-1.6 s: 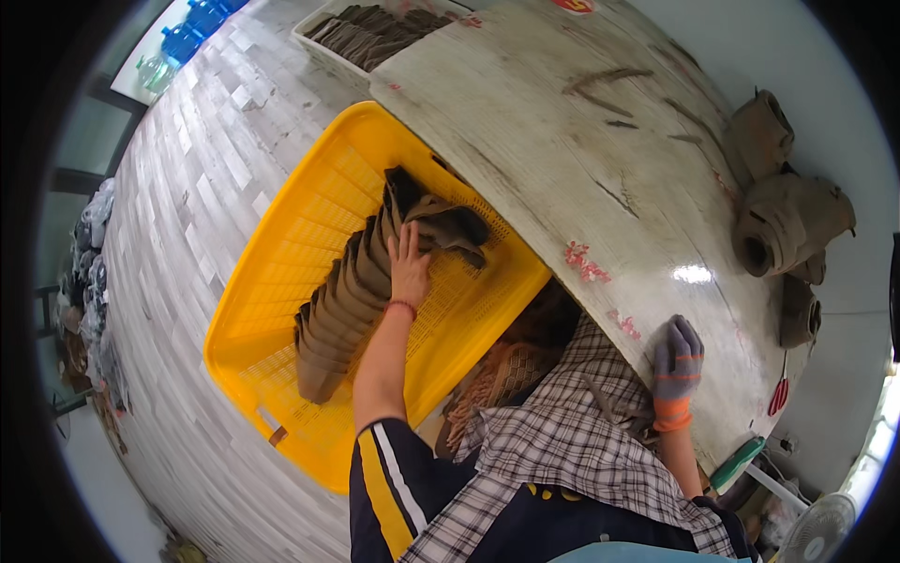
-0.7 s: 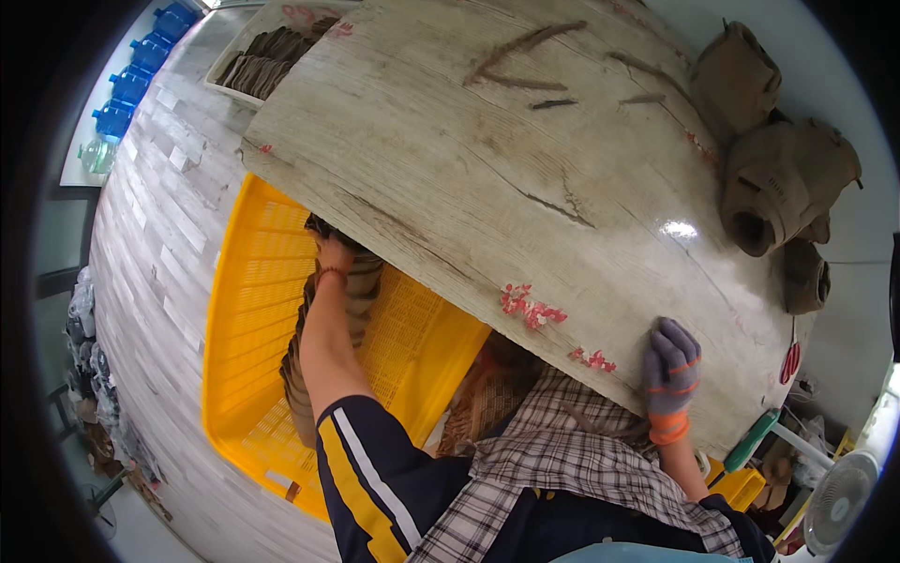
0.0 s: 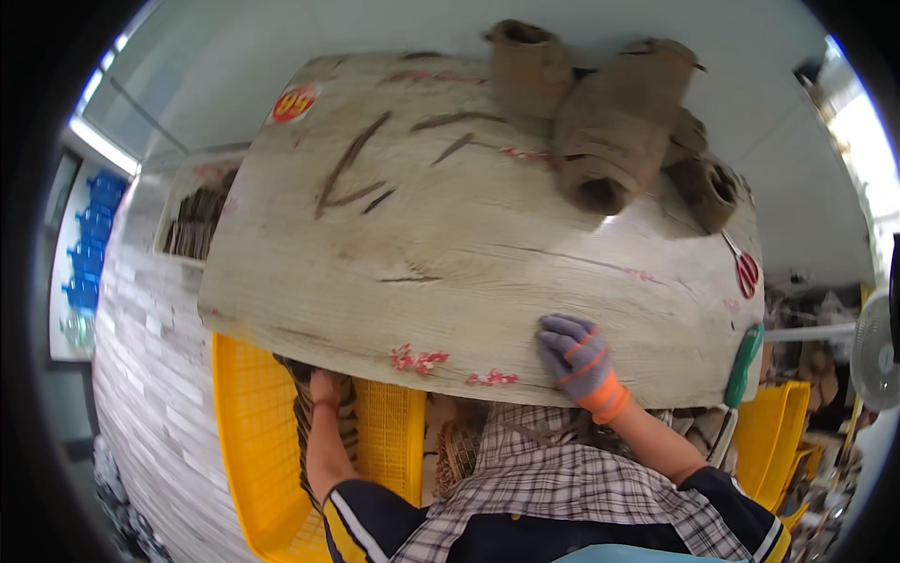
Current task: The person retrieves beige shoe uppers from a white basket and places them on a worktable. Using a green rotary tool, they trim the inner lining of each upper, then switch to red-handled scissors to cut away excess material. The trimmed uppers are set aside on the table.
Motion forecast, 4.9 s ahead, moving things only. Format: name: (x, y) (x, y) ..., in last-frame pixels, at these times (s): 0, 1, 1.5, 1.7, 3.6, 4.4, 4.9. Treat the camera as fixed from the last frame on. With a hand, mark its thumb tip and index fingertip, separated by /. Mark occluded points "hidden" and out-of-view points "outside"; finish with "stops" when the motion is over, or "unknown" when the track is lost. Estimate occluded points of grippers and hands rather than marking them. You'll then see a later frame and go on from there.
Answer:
nested stack of beige shoe uppers: hidden (697, 483) (697, 483) (697, 483) (697, 483) (697, 483) (676, 469)
beige shoe upper: hidden (734, 449) (734, 449) (734, 449) (734, 449) (734, 449) (703, 418)
right hand: (547, 350)/(547, 336) (625, 513)/(618, 514) (612, 528)/(604, 532) (612, 526)/(604, 529) (569, 528)/(579, 524) (626, 502)/(621, 497) (606, 506)/(609, 501)

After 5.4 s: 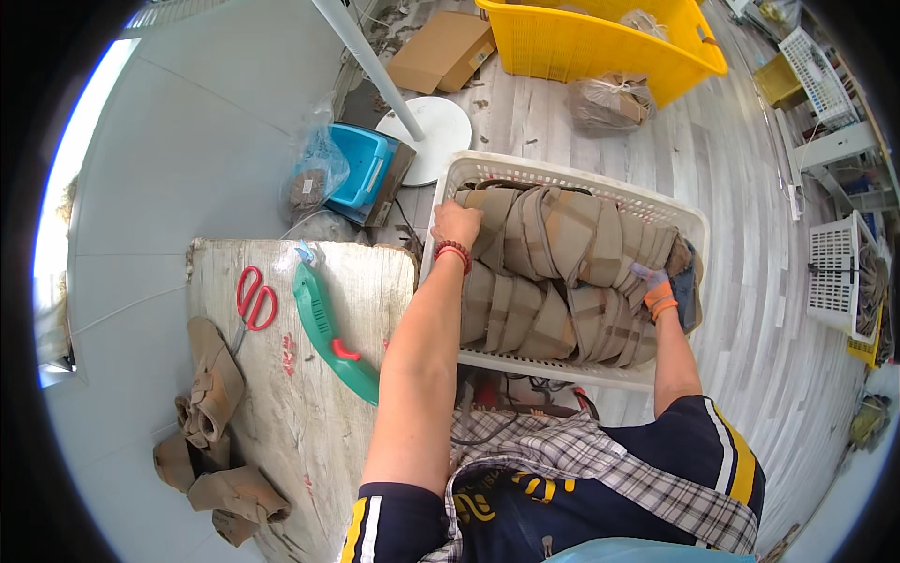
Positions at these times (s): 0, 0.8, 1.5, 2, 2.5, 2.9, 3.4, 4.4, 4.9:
nested stack of beige shoe uppers: (574, 236) (575, 252) (559, 160) (247, 508) (241, 532) (257, 505) (244, 464) stops
beige shoe upper: (485, 215) (484, 224) (332, 203) outside outside outside outside outside outside
left hand: (477, 213)/(456, 206) (495, 243)/(483, 245) (371, 226)/(370, 217) outside/(284, 562) outside outside (352, 545)/(350, 543) outside/(352, 557) (372, 553)/(358, 549)
right hand: (647, 266)/(638, 257) (659, 265)/(647, 259) (696, 166)/(690, 158) (309, 371)/(219, 310) (249, 376)/(225, 359) (300, 330)/(289, 292) (347, 560)/(313, 558) outside (358, 536)/(331, 534)

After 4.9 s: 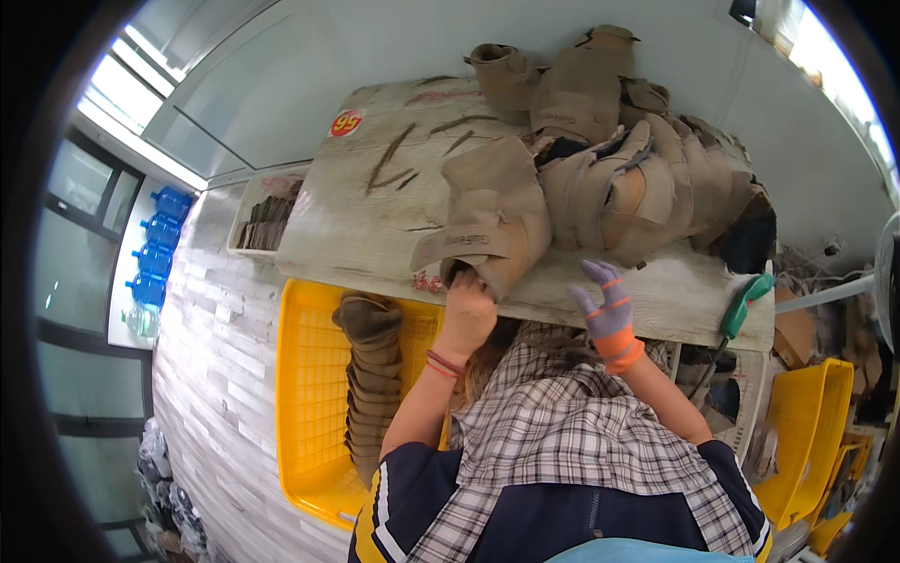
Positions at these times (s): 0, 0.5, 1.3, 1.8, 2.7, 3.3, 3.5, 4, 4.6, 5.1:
green electric cutter: (742, 304) (742, 304) (742, 304) (742, 304) (736, 290) (718, 317) (684, 333) (664, 347) (641, 350) (630, 343)
beige shoe upper: (492, 218) (487, 245) (484, 237) (491, 245) (460, 271) (511, 273) (532, 279) (526, 284) (516, 292) (506, 259)
left hand: (495, 299)/(499, 283) (524, 339)/(527, 333) (541, 332)/(558, 307) (542, 330)/(551, 311) (436, 303)/(433, 281) (434, 259)/(458, 243) (463, 256)/(484, 242) (461, 260)/(481, 248) (441, 273)/(472, 256) (485, 334)/(468, 288)
right hand: (574, 293)/(586, 268) (538, 270)/(528, 263) (480, 276)/(470, 255) (469, 315)/(465, 283) (720, 291)/(750, 292) (696, 346)/(721, 316) (668, 366)/(696, 326) (652, 375)/(676, 336) (631, 381)/(655, 332) (613, 381)/(633, 324)

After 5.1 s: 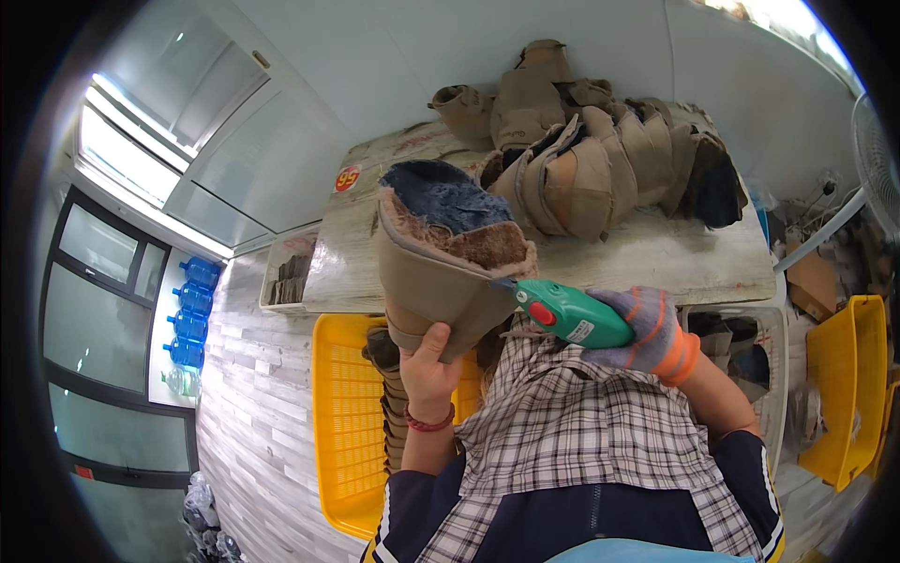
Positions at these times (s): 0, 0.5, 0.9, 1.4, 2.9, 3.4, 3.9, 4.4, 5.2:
green electric cutter: (574, 314) (564, 281) (572, 254) (662, 256) (648, 282) (660, 282) (646, 288) (628, 269) (636, 224)
beige shoe upper: (450, 260) (443, 247) (480, 251) (380, 244) stops
beige shoe upper: (494, 176) (494, 176) (494, 176) (494, 176) (513, 208) (520, 208) (533, 215) (531, 176) (536, 176)
left hand: (446, 332)/(425, 293) (494, 306)/(493, 286) (504, 329)/(514, 300) (407, 248)/(392, 233) (434, 201)/(455, 189) (442, 201)/(461, 189) (457, 204)/(478, 190) (467, 225)/(476, 194) (545, 285)/(541, 279)
right hand: (586, 360)/(593, 298) (570, 333)/(580, 275) (573, 307)/(588, 257) (655, 292)/(672, 272) (649, 316)/(675, 268) (659, 319)/(684, 269) (644, 326)/(668, 274) (622, 318)/(640, 259) (626, 273)/(643, 236)

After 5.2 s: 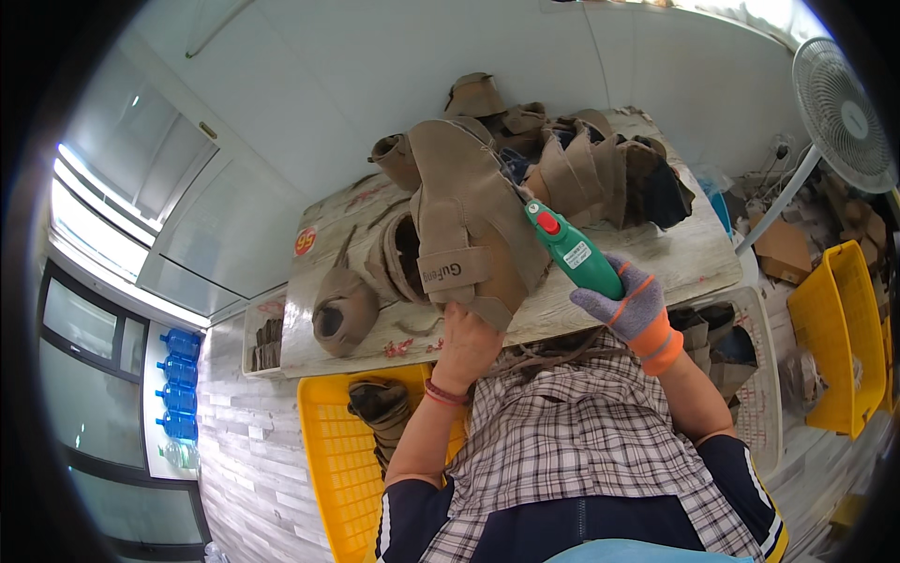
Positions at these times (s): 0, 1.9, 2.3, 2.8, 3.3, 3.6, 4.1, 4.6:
green electric cutter: (574, 252) (626, 286) (584, 288) (584, 291) (581, 305) (565, 318) (550, 309) (557, 278)
beige shoe upper: (471, 222) (310, 269) stops
beige shoe upper: (377, 256) (396, 280) (297, 257) (425, 260) (444, 263) (448, 264) (425, 253) (430, 236)
left hand: (501, 322)/(497, 316) (362, 282)/(361, 276) (277, 300)/(273, 283) (346, 275)/(363, 254) (375, 268)/(393, 251) (380, 272)/(403, 251) (406, 319)/(395, 280) (479, 321)/(479, 299)
right hand: (574, 299)/(587, 258) (624, 320)/(635, 301) (588, 325)/(599, 280) (589, 324)/(606, 271) (592, 334)/(604, 282) (577, 350)/(591, 293) (556, 362)/(565, 294) (559, 332)/(573, 270)

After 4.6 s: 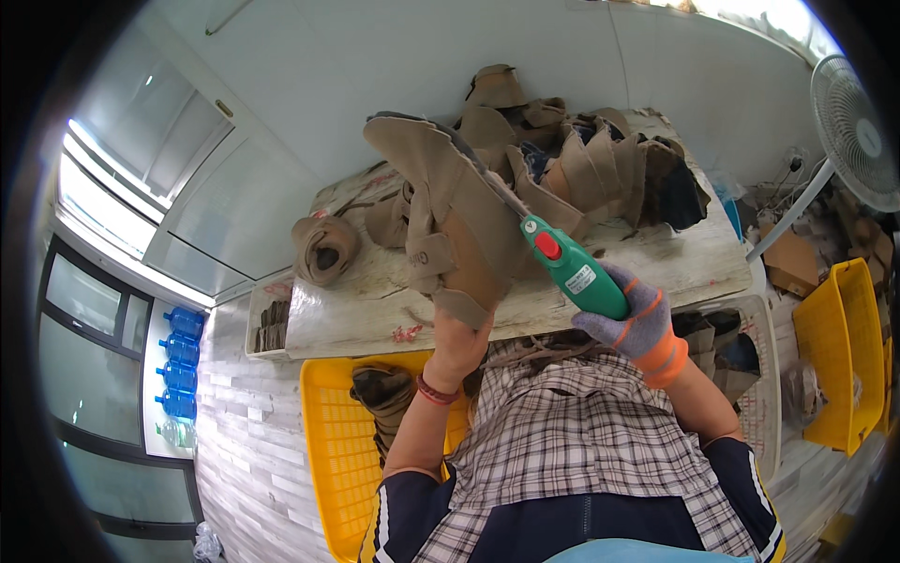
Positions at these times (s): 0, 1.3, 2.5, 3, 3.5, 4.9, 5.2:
green electric cutter: (575, 269) (659, 256) (602, 291) (587, 297) (567, 296) (584, 221) (634, 240)
beige shoe upper: (453, 218) (314, 244) (333, 254) stops
beige shoe upper: (390, 220) (390, 220) (457, 242) (477, 251) (446, 232) (435, 247) (397, 228)
left hand: (493, 307)/(495, 285) (368, 244)/(361, 227) (380, 252)/(398, 239) (409, 257)/(426, 244) (416, 287)/(407, 250) (450, 328)/(453, 306) (414, 251)/(401, 241)
right hand: (575, 322)/(591, 261) (653, 290)/(664, 270) (609, 319)/(627, 272) (595, 327)/(613, 277) (571, 341)/(586, 278) (583, 261)/(592, 233) (630, 274)/(637, 257)

